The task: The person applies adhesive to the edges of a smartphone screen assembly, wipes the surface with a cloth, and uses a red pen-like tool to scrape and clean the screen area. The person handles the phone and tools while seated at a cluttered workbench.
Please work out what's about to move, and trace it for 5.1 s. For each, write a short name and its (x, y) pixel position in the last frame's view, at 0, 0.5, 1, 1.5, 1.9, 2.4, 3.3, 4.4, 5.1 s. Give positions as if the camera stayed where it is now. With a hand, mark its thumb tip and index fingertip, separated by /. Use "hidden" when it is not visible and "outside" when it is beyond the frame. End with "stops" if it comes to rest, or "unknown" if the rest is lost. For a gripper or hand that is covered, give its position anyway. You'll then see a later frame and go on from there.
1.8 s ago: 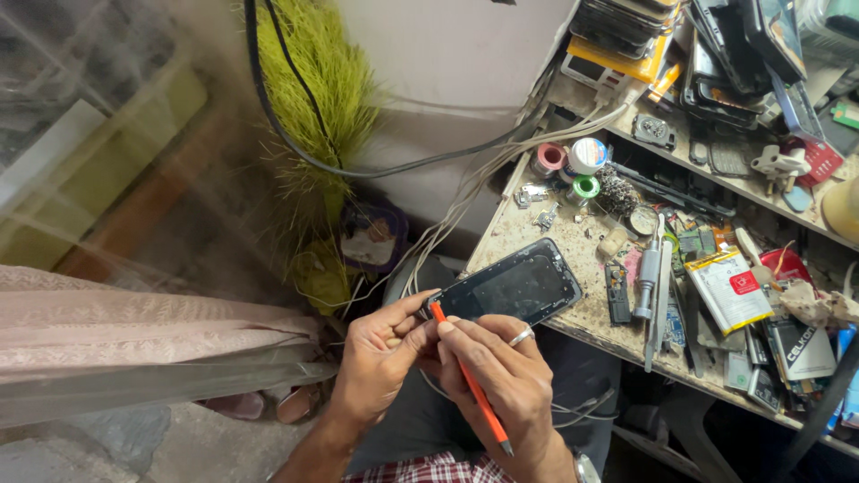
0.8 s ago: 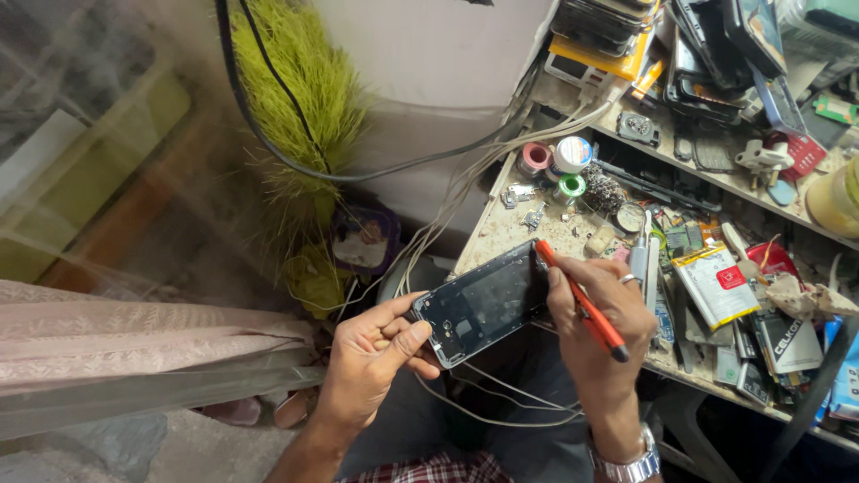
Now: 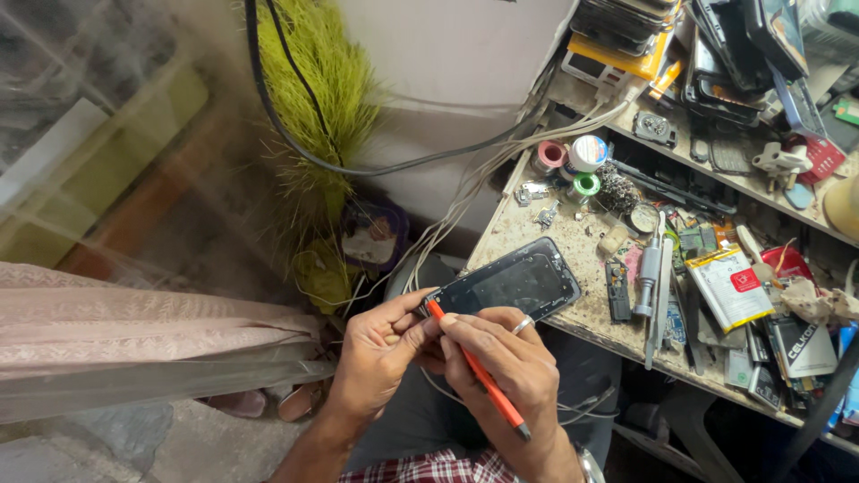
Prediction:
orange-red utility knife: (478, 368) (558, 320) (598, 313) (583, 313) (612, 307) (605, 320) (612, 318) (605, 320) (580, 312)
left hand: (431, 320)/(439, 288) (432, 320)/(443, 290) (431, 320)/(442, 290) (431, 319)/(442, 288) (433, 318)/(440, 286) (530, 268)/(520, 239) (513, 193)/(501, 194) (460, 304)/(453, 285) (463, 303)/(460, 282)
right hand: (442, 339)/(449, 321) (528, 292)/(536, 273) (567, 283)/(572, 267) (554, 283)/(559, 267) (585, 277)/(594, 259) (586, 287)/(592, 271) (592, 287)/(596, 271) (601, 315)/(591, 282) (572, 307)/(572, 280)

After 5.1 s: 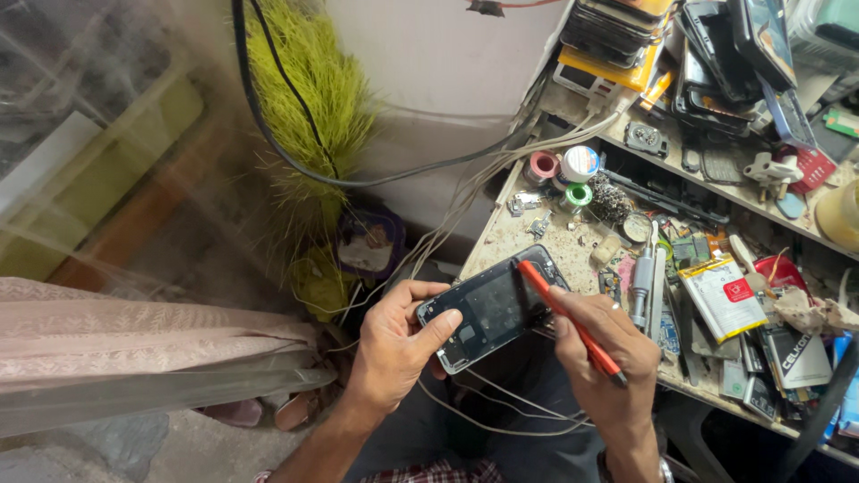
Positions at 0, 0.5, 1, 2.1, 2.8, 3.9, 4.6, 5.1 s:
orange-red utility knife: (570, 322) (577, 318) (580, 314) (576, 317) (562, 324) (607, 336) (591, 330) (585, 326)
left hand: (455, 314)/(453, 293) (455, 314)/(452, 292) (455, 313)/(452, 292) (455, 312)/(454, 293) (455, 313)/(454, 292) (454, 310)/(444, 288) (510, 259)/(511, 252) (520, 243)/(510, 237)
right hand: (563, 317)/(562, 290) (572, 310)/(571, 286) (571, 307)/(573, 283) (568, 310)/(565, 285) (562, 312)/(556, 287) (601, 328)/(601, 300) (583, 328)/(590, 294) (576, 320)/(582, 289)

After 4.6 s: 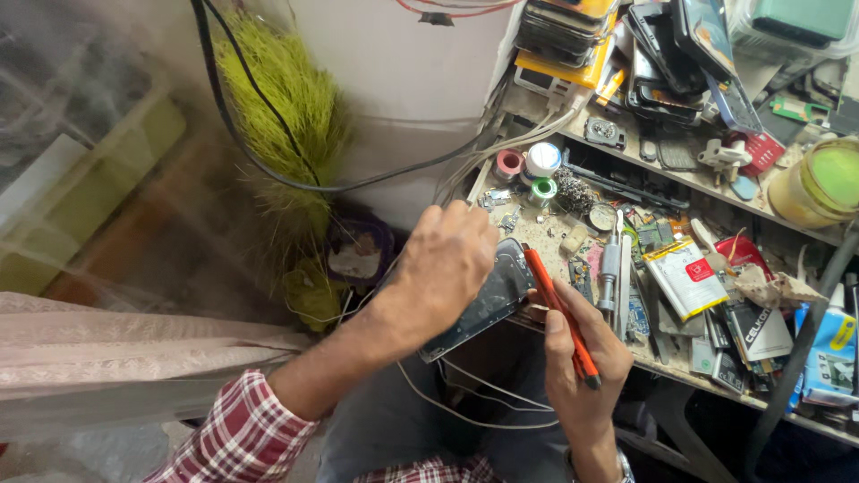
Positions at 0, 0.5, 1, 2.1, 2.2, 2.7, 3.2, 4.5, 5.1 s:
black smartphone frame: (467, 301) (470, 301) (467, 303) (481, 313) (475, 311) (472, 308) (472, 299) (486, 332) (496, 335)
orange-red utility knife: (562, 317) (556, 313) (555, 314) (668, 338) (666, 337) (604, 319) (618, 321) (543, 320) (535, 323)
left hand: (484, 253)/(484, 247) (490, 237)/(481, 231) (406, 281)/(398, 275) (443, 342)/(438, 324) (437, 342)/(437, 320) (445, 331)/(479, 323) (450, 323)/(495, 322) (474, 355)/(471, 332) (485, 332)/(470, 353)
right hand: (554, 315)/(560, 282) (547, 307)/(552, 278) (548, 308)/(553, 278) (670, 329)/(672, 306) (669, 327)/(670, 304) (591, 310)/(591, 280) (597, 310)/(601, 280) (529, 298)/(534, 276) (517, 305)/(522, 279)

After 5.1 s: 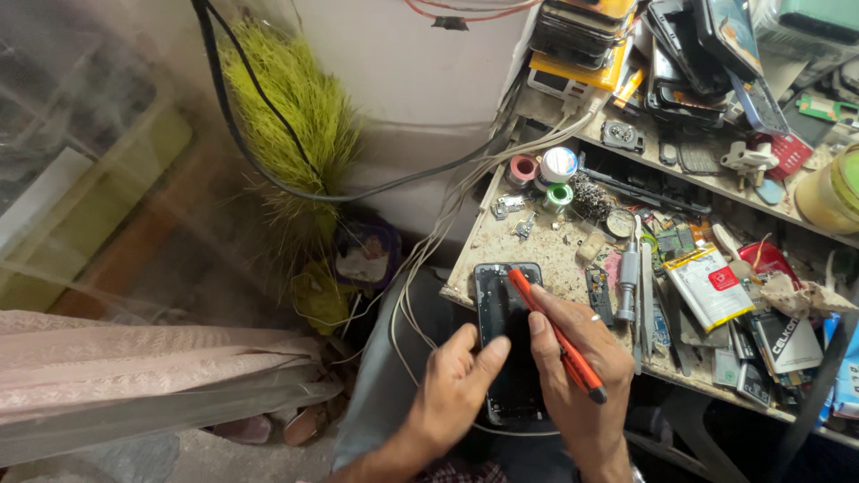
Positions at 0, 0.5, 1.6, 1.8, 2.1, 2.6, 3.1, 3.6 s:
orange-red utility knife: (556, 334) (544, 337) (534, 337) (530, 336) (513, 336) (526, 337) stops
left hand: (501, 341)/(486, 362) (500, 322)/(497, 342) (503, 325)/(502, 341) (503, 324)/(503, 341) (498, 321)/(501, 330) (503, 323)/(500, 339) (502, 322)/(504, 335) (501, 322)/(496, 341)
right hand: (536, 316)/(541, 289) (526, 318)/(533, 289) (518, 319)/(524, 289) (513, 320)/(517, 288) (497, 324)/(501, 290) (508, 320)/(512, 288) (500, 325)/(502, 290) (507, 319)/(511, 288)

